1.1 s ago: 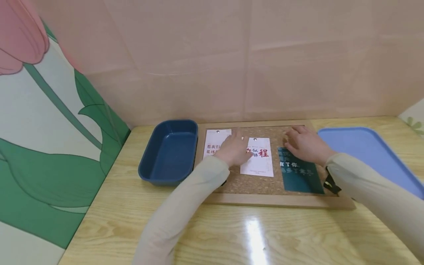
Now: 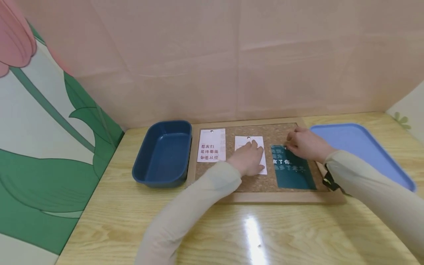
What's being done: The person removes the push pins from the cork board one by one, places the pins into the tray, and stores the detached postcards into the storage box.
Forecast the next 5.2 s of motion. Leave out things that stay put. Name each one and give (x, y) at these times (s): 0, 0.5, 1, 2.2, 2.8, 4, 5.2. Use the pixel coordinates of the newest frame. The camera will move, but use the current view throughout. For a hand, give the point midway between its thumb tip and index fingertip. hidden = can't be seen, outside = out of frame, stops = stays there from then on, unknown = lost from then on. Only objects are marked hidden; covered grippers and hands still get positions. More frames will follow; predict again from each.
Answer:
left hand: (270, 157) (277, 167) (291, 179) (295, 182) stops

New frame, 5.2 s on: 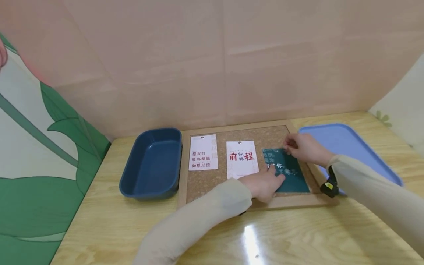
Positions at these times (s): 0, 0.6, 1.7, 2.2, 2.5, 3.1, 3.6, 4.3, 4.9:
right hand: (293, 148) (306, 144) (324, 148) (325, 149) (326, 149) (326, 147) (308, 145) (292, 155) (290, 154)

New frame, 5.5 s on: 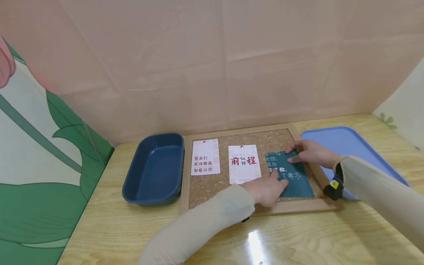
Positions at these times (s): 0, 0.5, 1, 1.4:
left hand: (293, 192) (294, 190) (285, 179) (276, 171)

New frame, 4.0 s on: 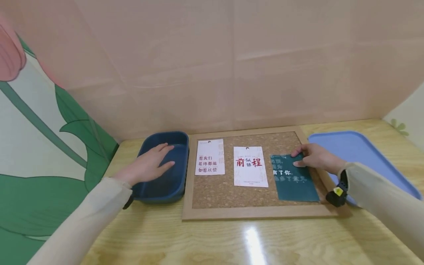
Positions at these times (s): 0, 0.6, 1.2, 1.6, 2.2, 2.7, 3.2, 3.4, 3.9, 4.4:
left hand: (181, 155) (165, 157) (153, 160) (150, 160) stops
right hand: (300, 161) (300, 161) (300, 161) (300, 161) (299, 161) (299, 161) (300, 161) (300, 160) (299, 158) (296, 151)

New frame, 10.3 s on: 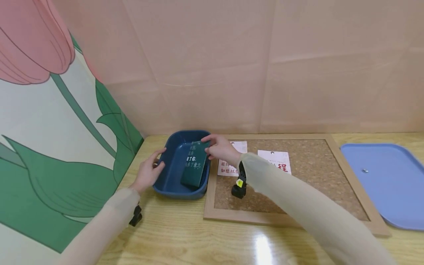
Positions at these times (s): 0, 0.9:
right hand: (211, 145) (228, 146)

